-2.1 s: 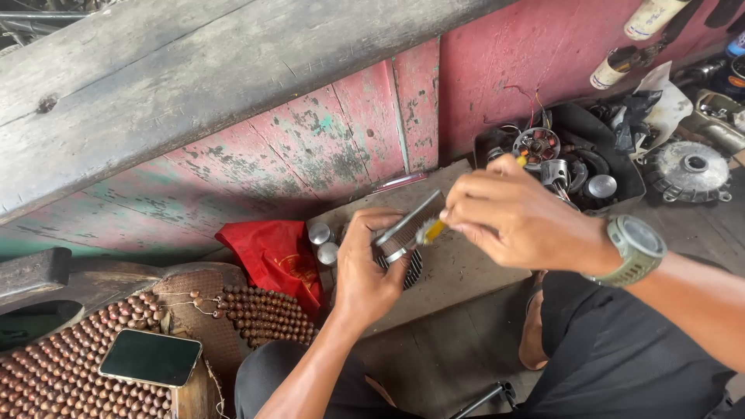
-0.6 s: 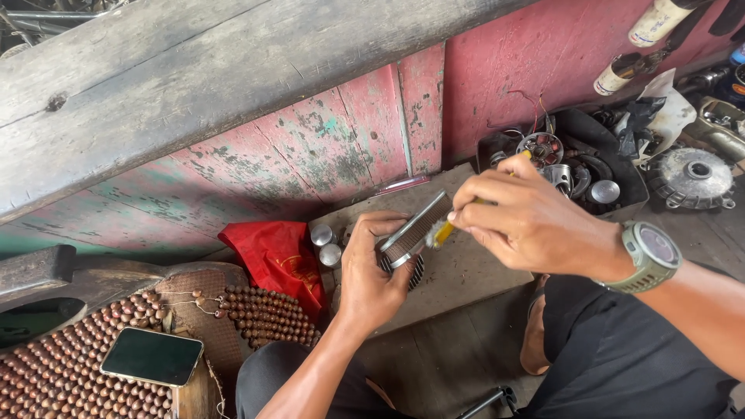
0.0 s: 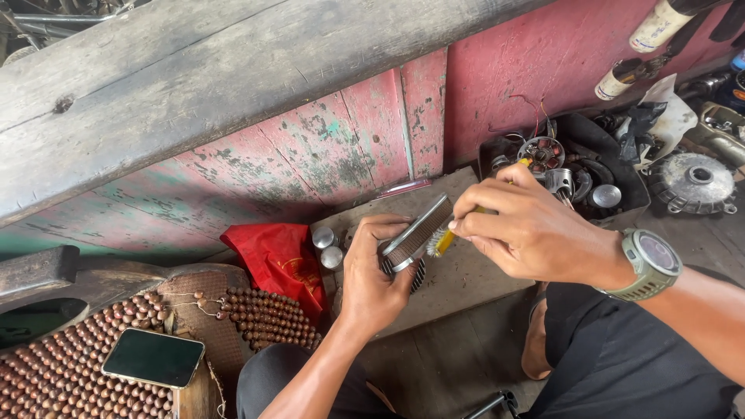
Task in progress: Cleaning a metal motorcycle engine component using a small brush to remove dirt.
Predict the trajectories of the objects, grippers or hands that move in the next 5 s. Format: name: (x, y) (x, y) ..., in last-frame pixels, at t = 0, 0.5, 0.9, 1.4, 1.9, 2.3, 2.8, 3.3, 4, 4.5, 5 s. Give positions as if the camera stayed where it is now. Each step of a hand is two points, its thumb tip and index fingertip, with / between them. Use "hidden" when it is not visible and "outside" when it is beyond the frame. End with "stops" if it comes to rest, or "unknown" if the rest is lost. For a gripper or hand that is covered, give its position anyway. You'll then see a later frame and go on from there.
yellow toothbrush: (482, 207) (487, 196) (484, 204) (488, 196) (483, 204) (483, 205) (490, 193) (482, 208) (484, 206) (493, 194) (489, 199)
right hand: (466, 232)/(470, 243) (470, 219)/(478, 229) (467, 227)/(469, 239) (469, 218)/(477, 230) (466, 225)/(473, 240) (467, 230)/(470, 240) (473, 217)/(482, 228) (467, 229)/(474, 243) (468, 231)/(475, 242) (475, 220)/(475, 229) (472, 226)/(475, 236)

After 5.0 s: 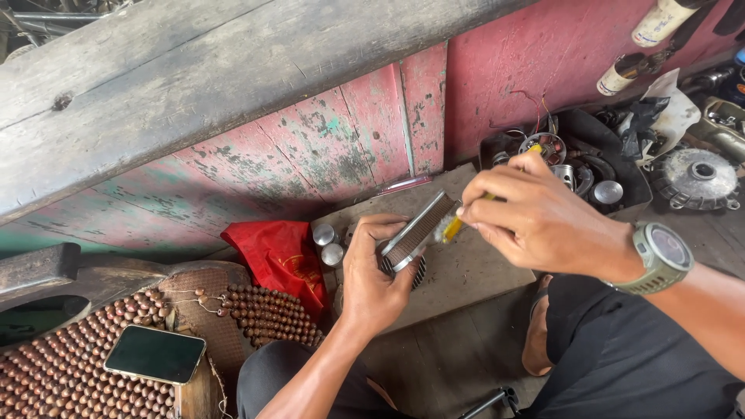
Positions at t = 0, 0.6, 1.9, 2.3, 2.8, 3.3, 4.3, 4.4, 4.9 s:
oval metal air filter: (418, 229) (418, 230) (419, 232) (418, 231) (420, 232) (412, 225) (400, 213) (403, 213) (416, 222)
yellow toothbrush: (489, 194) (491, 189) (491, 193) (493, 191) (489, 202) (503, 180) (521, 182) (520, 183) (518, 189)
left hand: (420, 246)/(400, 232) (421, 247)/(400, 230) (421, 248)/(401, 230) (420, 245)/(400, 229) (424, 248)/(402, 231) (413, 241)/(392, 226) (383, 228)/(375, 209) (387, 231)/(376, 214) (386, 228)/(396, 213)
right hand: (472, 222)/(474, 232) (473, 215)/(480, 223) (471, 218)/(476, 225) (473, 213)/(481, 222) (468, 226)/(475, 235) (477, 204)/(477, 205) (487, 187)/(486, 180) (484, 187)/(482, 181) (480, 195)/(476, 194)

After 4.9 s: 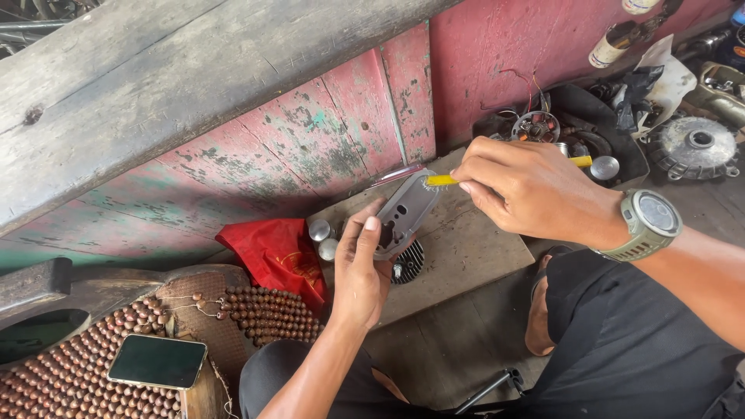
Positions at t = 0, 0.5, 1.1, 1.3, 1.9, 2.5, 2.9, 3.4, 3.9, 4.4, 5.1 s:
oval metal air filter: (404, 213) (404, 224) (409, 229) (409, 230) (409, 230) (412, 232) (412, 233) (413, 232) (415, 236) (414, 242) (416, 246)
yellow toothbrush: (504, 172) (500, 179) (496, 191) (496, 188) (491, 198) (488, 205) (492, 200) (495, 197) (496, 192) (486, 206) (489, 185)
left hand: (373, 221)/(384, 204) (381, 233)/(393, 202) (376, 223)/(396, 204) (378, 225)/(394, 206) (381, 228)/(394, 208) (383, 228)/(394, 210) (384, 229)/(394, 212) (386, 229)/(398, 213) (387, 232)/(398, 217) (387, 236)/(401, 212) (389, 237)/(407, 212)
right hand: (466, 181)/(462, 180) (460, 192)/(456, 187) (457, 200)/(457, 212) (458, 200)/(449, 212) (455, 213)/(445, 221) (454, 213)/(451, 224) (452, 216)/(447, 224) (451, 211)/(449, 221) (455, 202)/(454, 209) (449, 220)/(444, 228) (446, 213)/(454, 221)

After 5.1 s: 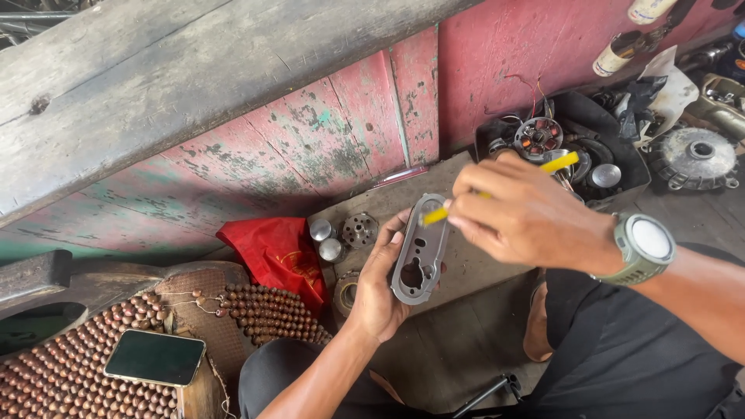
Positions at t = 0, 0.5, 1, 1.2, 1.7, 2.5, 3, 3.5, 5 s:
yellow toothbrush: (498, 189) (499, 184) (492, 191) (492, 194) (502, 179) (496, 184) (487, 204) (493, 193) (484, 212)
left hand: (396, 238)/(413, 214) (402, 241)/(422, 215) (404, 245)/(425, 225) (400, 244)/(421, 227) (402, 243)/(424, 228) (402, 242)/(424, 227) (404, 237)/(422, 228) (404, 238)/(420, 226) (399, 234)/(415, 224)
right hand: (454, 215)/(462, 225) (459, 217)/(465, 222) (458, 232)/(458, 235) (455, 234)/(457, 238) (464, 220)/(470, 224) (460, 223)/(462, 227) (448, 242)/(466, 246) (453, 238)/(465, 237) (445, 248)/(457, 250)

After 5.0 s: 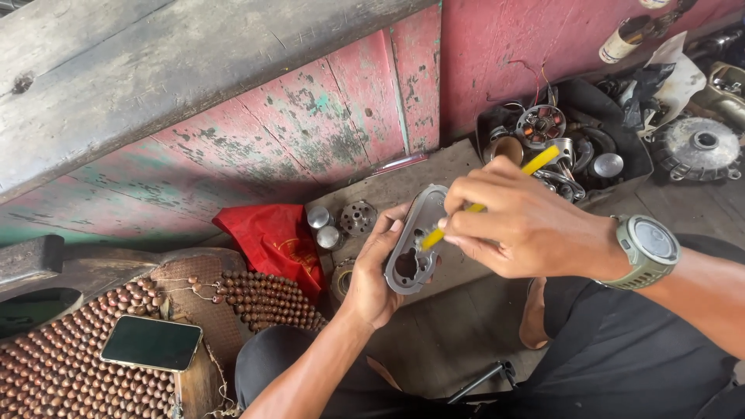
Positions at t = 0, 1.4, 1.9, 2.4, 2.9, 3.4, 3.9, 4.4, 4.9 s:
yellow toothbrush: (487, 200) (485, 198) (490, 176) (480, 182) (471, 203) (482, 179) (471, 196) (476, 196) (485, 171)
left hand: (398, 222)/(414, 213) (393, 235)/(417, 205) (393, 223)/(415, 197) (392, 222)/(411, 198) stops
right hand: (445, 237)/(457, 239) (452, 228)/(456, 235) (459, 210)/(458, 213) (461, 214)/(455, 222) (452, 231)/(446, 239) (454, 209)/(453, 215) (451, 228)/(443, 233) (455, 229)/(447, 233) (460, 208)/(455, 209)

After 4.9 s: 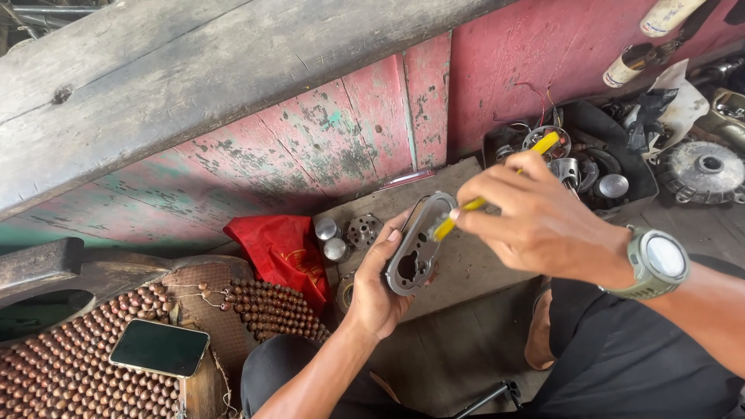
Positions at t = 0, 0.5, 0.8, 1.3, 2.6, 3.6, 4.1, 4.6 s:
yellow toothbrush: (494, 187) (486, 208) (488, 206) (502, 180) (503, 181) (502, 186) (489, 202) (503, 184)
right hand: (469, 222)/(464, 223) (462, 236)/(457, 241) (461, 236)/(457, 240) (478, 206)/(471, 214) (476, 210)/(471, 215) (474, 221)/(470, 220) (471, 230)/(460, 236) (477, 218)/(471, 217)

